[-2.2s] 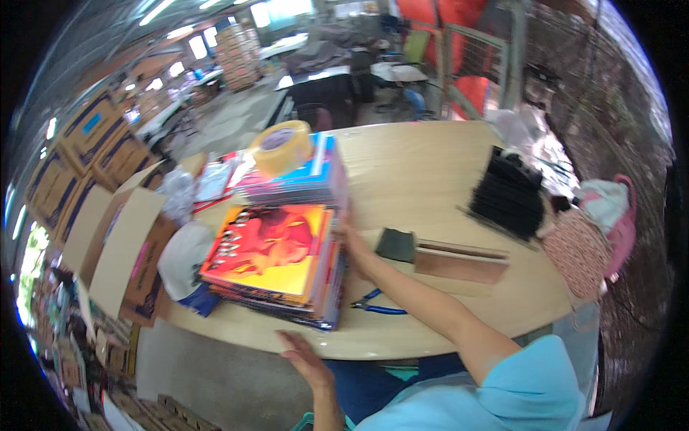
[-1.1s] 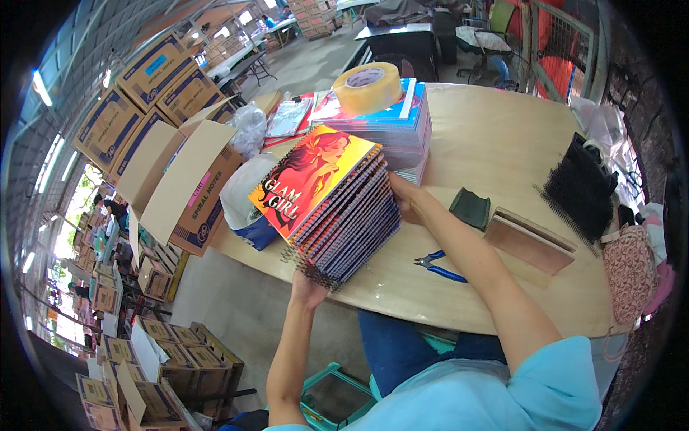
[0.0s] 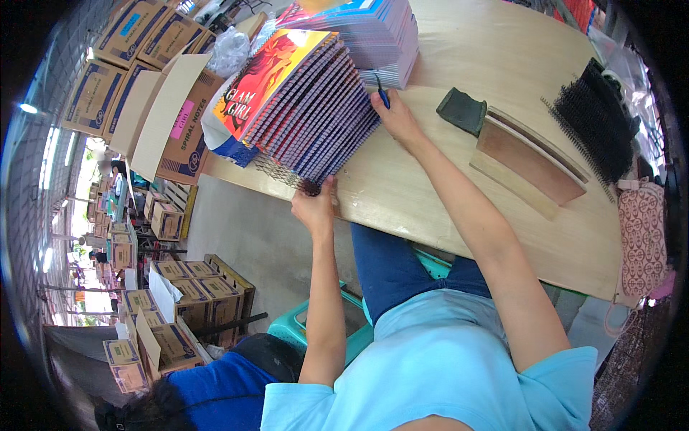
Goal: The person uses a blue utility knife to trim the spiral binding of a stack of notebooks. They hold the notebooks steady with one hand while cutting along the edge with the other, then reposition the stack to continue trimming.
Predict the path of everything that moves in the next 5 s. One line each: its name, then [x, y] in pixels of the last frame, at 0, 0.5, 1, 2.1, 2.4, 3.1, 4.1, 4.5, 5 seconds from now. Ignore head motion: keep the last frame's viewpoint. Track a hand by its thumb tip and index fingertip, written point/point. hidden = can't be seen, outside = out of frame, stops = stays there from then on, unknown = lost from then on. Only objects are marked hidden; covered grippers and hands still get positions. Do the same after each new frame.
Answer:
blue-handled cutting pliers: [383, 96] [387, 90] [373, 178] [357, 185] [360, 187] [359, 183] [358, 180] stops
left hand: [332, 178]/[316, 181] [353, 194]/[333, 189] [352, 188]/[326, 189] [341, 196]/[325, 190] [338, 194]/[325, 189] [338, 194]/[327, 191] [335, 193]/[328, 190] [334, 194]/[325, 190] [330, 191]/[323, 187]
right hand: [371, 93]/[382, 97] [373, 89]/[386, 90] [385, 191]/[381, 163] [362, 196]/[368, 177] [364, 203]/[372, 181] [361, 197]/[371, 172] [362, 192]/[372, 170] [363, 193]/[375, 174] [361, 190]/[372, 167]

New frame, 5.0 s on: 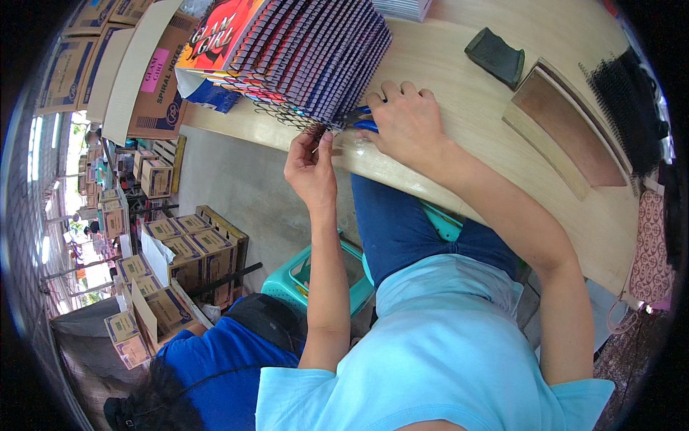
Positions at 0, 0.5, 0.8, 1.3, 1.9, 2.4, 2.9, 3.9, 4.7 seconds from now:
blue-handled cutting pliers: [362, 119] [362, 119] [353, 123] [352, 120] [352, 118] [349, 117] [345, 113] [348, 110] [330, 106]
left hand: [328, 135]/[318, 129] [325, 134]/[317, 130] [323, 134]/[315, 127] [321, 130]/[315, 124] [316, 130]/[311, 124] [315, 128]/[309, 124] [307, 128]/[299, 119] [301, 123]/[296, 118] [294, 118]/[282, 111]
right hand: [366, 134]/[380, 106] [365, 138]/[379, 111] [359, 141]/[373, 115] [358, 136]/[374, 110] [358, 133]/[373, 102] [353, 129]/[369, 100] [346, 126]/[365, 98] [347, 127]/[369, 100] [335, 125]/[353, 92]

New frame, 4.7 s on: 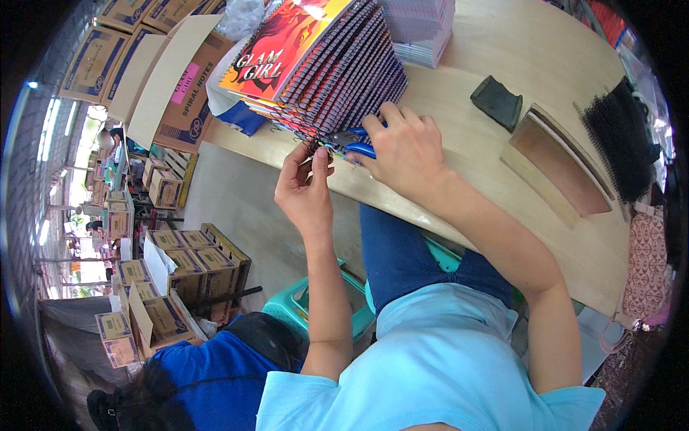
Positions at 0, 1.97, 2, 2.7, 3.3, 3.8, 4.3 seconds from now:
blue-handled cutting pliers: [352, 142] [354, 142] [353, 142] [353, 134] [405, 131] [367, 134] [353, 131]
left hand: [320, 150]/[309, 142] [319, 151]/[312, 145] [318, 150]/[312, 144] [314, 145]/[308, 139] [220, 118]/[221, 117] [290, 144]/[275, 133] [309, 135]/[300, 131]
right hand: [355, 160]/[373, 131] [357, 159]/[375, 134] [357, 160]/[375, 136] [355, 152]/[376, 126] [393, 148]/[417, 128] [367, 151]/[385, 119] [356, 151]/[374, 127]

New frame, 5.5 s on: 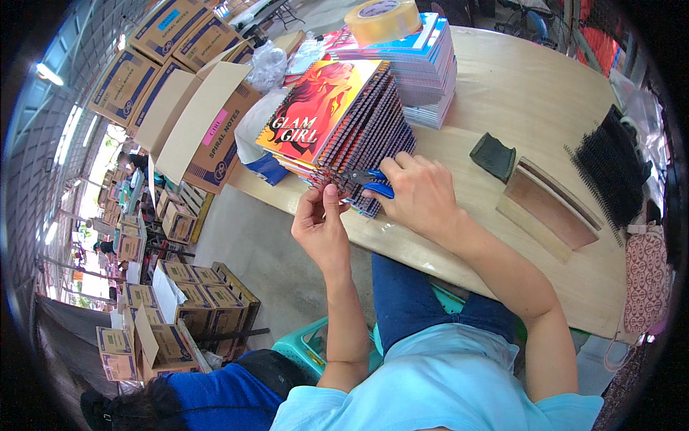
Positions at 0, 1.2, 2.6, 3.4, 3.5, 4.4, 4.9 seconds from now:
blue-handled cutting pliers: [372, 181] [367, 177] [359, 165] [428, 169] [419, 179] [364, 184] [366, 207]
left hand: [331, 186]/[328, 183] [326, 181]/[323, 178] [317, 184]/[306, 174] [230, 124]/[222, 120] [252, 102]/[239, 88] [349, 144]/[353, 94] [349, 146]/[356, 93]
right hand: [370, 197]/[389, 175] [368, 191]/[387, 168] [360, 183]/[380, 154] [421, 194]/[419, 157] [405, 206]/[411, 158] [355, 200]/[366, 183] [353, 210]/[363, 191]

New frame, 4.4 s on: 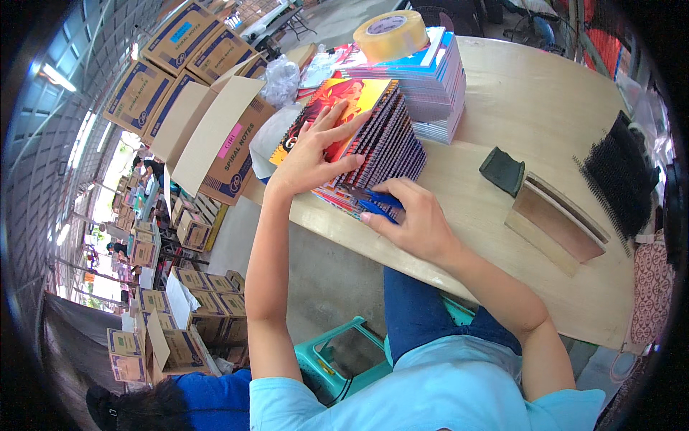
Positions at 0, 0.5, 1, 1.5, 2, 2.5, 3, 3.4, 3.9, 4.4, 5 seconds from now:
blue-handled cutting pliers: [376, 203] [378, 224] [391, 224] [384, 213] [389, 214] [382, 215] [384, 218] [388, 220] [392, 222] [400, 220] [411, 212]
right hand: [366, 219]/[377, 201] [364, 228]/[375, 209] [374, 220]/[379, 223] [380, 219]/[384, 217] [379, 225]/[390, 209] [378, 228]/[388, 211] [380, 229]/[390, 212] [385, 230]/[397, 209] [388, 231]/[399, 209] [392, 232]/[400, 208] [402, 221]/[407, 205]

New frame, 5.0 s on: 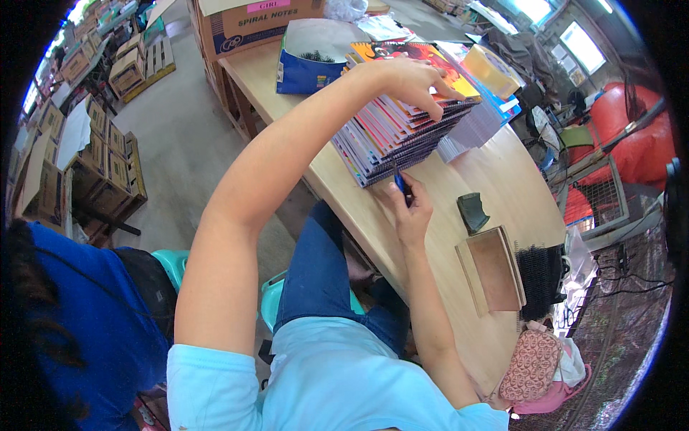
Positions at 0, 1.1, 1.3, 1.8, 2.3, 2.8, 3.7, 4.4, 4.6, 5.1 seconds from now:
blue-handled cutting pliers: [401, 185] [394, 192] [387, 201] [393, 195] [390, 188] [387, 190] [390, 195] stops
right hand: [390, 187]/[399, 178] [384, 192]/[394, 183] [391, 191]/[378, 192] [380, 195]/[391, 184] [382, 193]/[387, 186] [384, 194]/[384, 194] [380, 201]/[396, 187] [378, 203]/[392, 188] [381, 198]/[390, 196] [381, 199]/[392, 188]

